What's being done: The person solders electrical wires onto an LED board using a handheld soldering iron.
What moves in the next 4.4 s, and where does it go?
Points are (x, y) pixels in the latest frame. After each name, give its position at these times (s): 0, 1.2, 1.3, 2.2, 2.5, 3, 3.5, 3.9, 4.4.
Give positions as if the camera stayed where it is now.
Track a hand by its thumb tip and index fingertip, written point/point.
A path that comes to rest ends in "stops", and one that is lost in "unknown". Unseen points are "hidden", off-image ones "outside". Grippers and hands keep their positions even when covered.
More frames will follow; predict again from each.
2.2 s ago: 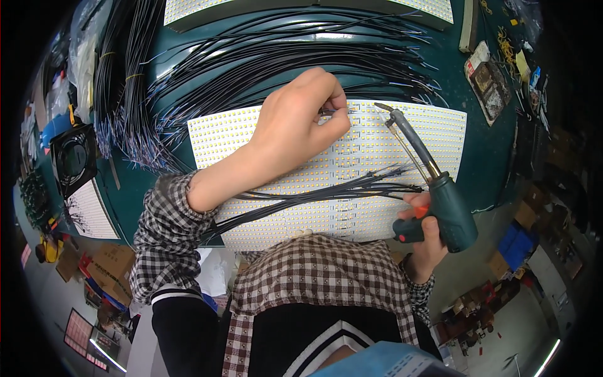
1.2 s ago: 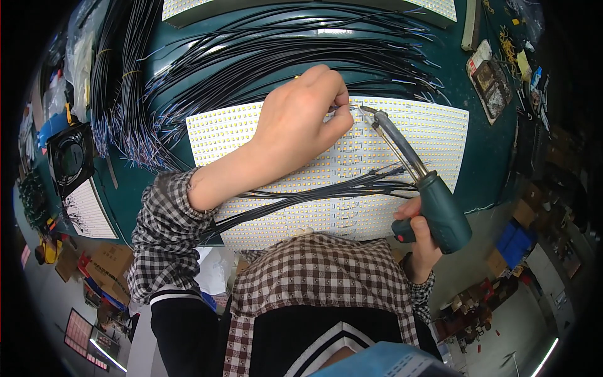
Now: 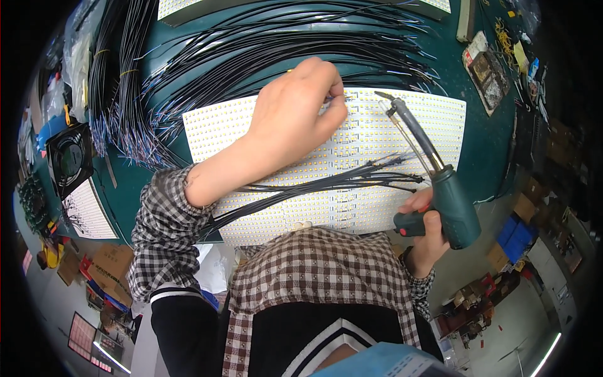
green soldering gun: (444, 181) (477, 192) (476, 188) (449, 186) (435, 187) (430, 184) (448, 168) (448, 181) (432, 194)
black two-core wire: hidden (336, 116) (340, 121) (325, 113) (326, 116) hidden hidden hidden (315, 123)
left hand: (338, 104)/(330, 93) (331, 122)/(323, 114) (330, 131)/(323, 124) (337, 112)/(331, 106) (338, 116)/(332, 110) (325, 116)/(318, 108) (340, 119)/(333, 107) (343, 127)/(338, 114) (326, 123)/(320, 116)
right hand: (427, 211)/(416, 200) (469, 227)/(459, 176) (471, 223)/(459, 175) (441, 223)/(428, 191) (421, 223)/(412, 201) (412, 214)/(406, 208) (436, 192)/(424, 193) (434, 203)/(419, 190) (419, 228)/(416, 195)

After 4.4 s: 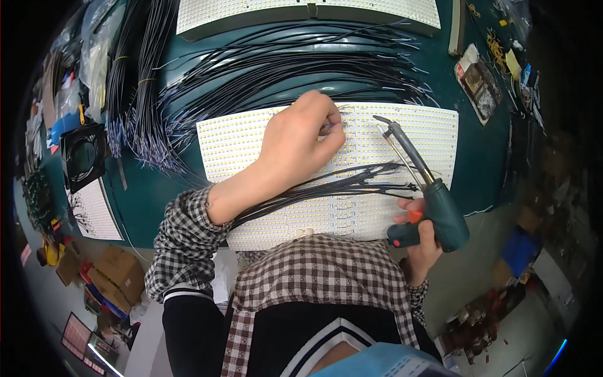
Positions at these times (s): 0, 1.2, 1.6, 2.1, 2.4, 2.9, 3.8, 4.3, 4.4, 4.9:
green soldering gun: (434, 191) (414, 197) (413, 197) (421, 197) (426, 195) (422, 197) (420, 197) stops
right hand: (424, 223)/(420, 194) (401, 229)/(396, 212) (388, 230)/(398, 206) (405, 229)/(400, 214) (412, 228)/(409, 196) (409, 230)/(404, 203) (403, 229)/(398, 216) stops

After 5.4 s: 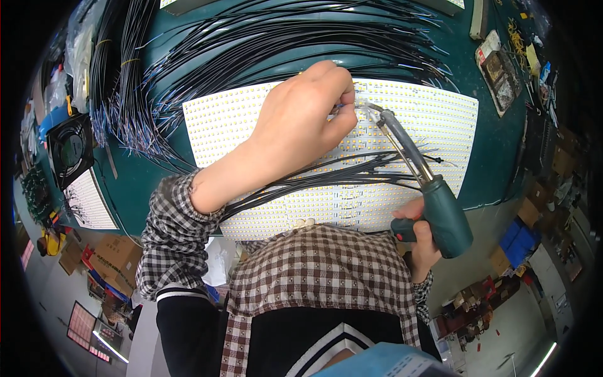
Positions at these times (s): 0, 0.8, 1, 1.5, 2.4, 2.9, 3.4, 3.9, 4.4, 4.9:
green soldering gun: (435, 188) (469, 203) (478, 202) (486, 196) (464, 192) (453, 193) (452, 192) (452, 191) stops
black two-core wire: (334, 110) (349, 107) stops
black two-core wire: hidden hidden (356, 154) (319, 123) (341, 114) (337, 117) (344, 117) (342, 122) (327, 117) (331, 119)
left hand: (346, 110)/(342, 102) (346, 137)/(350, 118) (341, 158)/(341, 147) (267, 143)/(266, 131) (344, 120)/(341, 111) (346, 117)/(343, 110) (341, 117)/(335, 110) (333, 123)/(329, 116) (337, 120)/(333, 110) (342, 118)/(339, 111)
right hand: (416, 226)/(409, 211) (457, 238)/(442, 212) (467, 237)/(464, 188) (476, 232)/(471, 177) (455, 230)/(447, 182) (439, 230)/(438, 185) (442, 227)/(430, 193) stops

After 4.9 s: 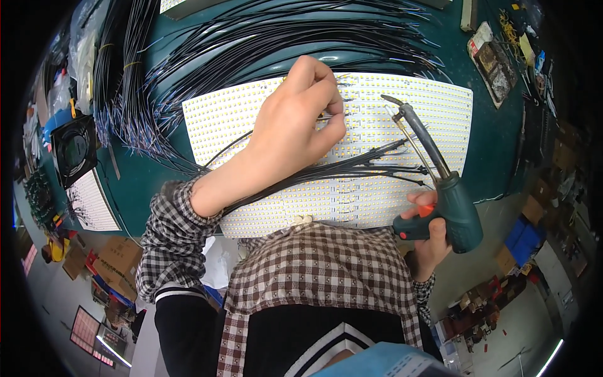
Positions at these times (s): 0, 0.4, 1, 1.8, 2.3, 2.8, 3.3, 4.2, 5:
green soldering gun: (449, 186) (453, 192) (453, 193) (442, 176) (442, 175) (453, 185) (453, 185) (456, 189) (441, 226)
black two-core wire: (323, 118) (316, 120) (304, 123) (307, 121) (305, 118) (323, 110) (303, 111) (325, 136) (307, 139)
left hand: (334, 117)/(330, 110) (333, 114)/(327, 109) (327, 123)/(320, 113) (324, 121)/(326, 114) (321, 120)/(318, 111) (320, 108)/(314, 103) (320, 113)/(316, 112) (343, 133)/(337, 127) (337, 131)/(326, 128)
right hand: (440, 223)/(429, 190) (439, 228)/(428, 196) (441, 231)/(433, 193) (425, 199)/(423, 179) (424, 197)/(421, 182) (443, 219)/(429, 187) (444, 221)/(432, 188) (444, 229)/(431, 189) (416, 271)/(416, 210)

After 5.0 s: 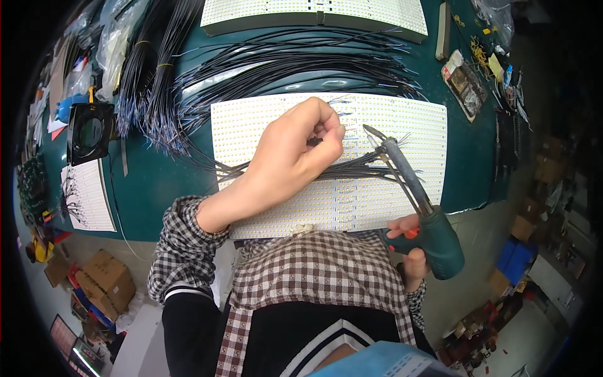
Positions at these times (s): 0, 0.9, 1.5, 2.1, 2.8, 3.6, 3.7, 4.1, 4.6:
green soldering gun: (432, 219) (425, 215) (422, 215) (421, 213) (418, 215) (424, 210) (424, 209) (414, 209) (422, 208)
left hand: (338, 136)/(330, 134) (335, 134)/(328, 133) (336, 141)/(329, 135) (337, 141)/(329, 138) (335, 143)/(329, 140) (331, 145)/(323, 140) (330, 143)/(324, 138) (329, 141)/(323, 138) (326, 140)/(318, 137)
right hand: (415, 259)/(407, 212) (411, 251)/(400, 214) (407, 250)/(399, 215) (406, 248)/(400, 212) (394, 253)/(403, 213) (409, 243)/(405, 206) (408, 244)/(407, 207) (394, 246)/(401, 205) (402, 241)/(405, 207)

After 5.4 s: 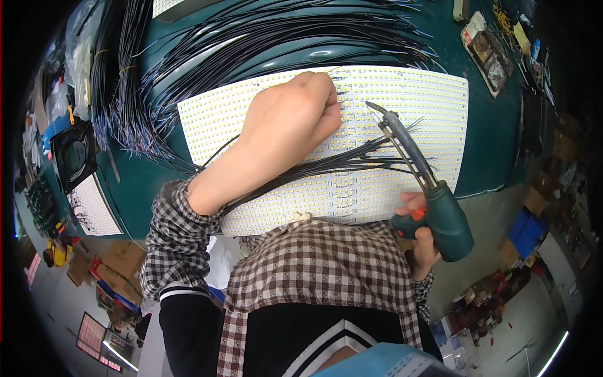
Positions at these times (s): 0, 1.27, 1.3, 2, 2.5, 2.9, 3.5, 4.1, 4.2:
green soldering gun: (438, 194) (421, 184) (420, 184) (429, 186) (440, 185) (439, 184) (426, 185) (421, 184) (421, 184)
right hand: (422, 234)/(418, 188) (403, 218)/(402, 206) (402, 217)/(402, 206) (412, 222)/(405, 201) (425, 219)/(417, 187) (424, 219)/(415, 189) (408, 220)/(404, 204) (404, 217)/(403, 203) (391, 218)/(406, 197)

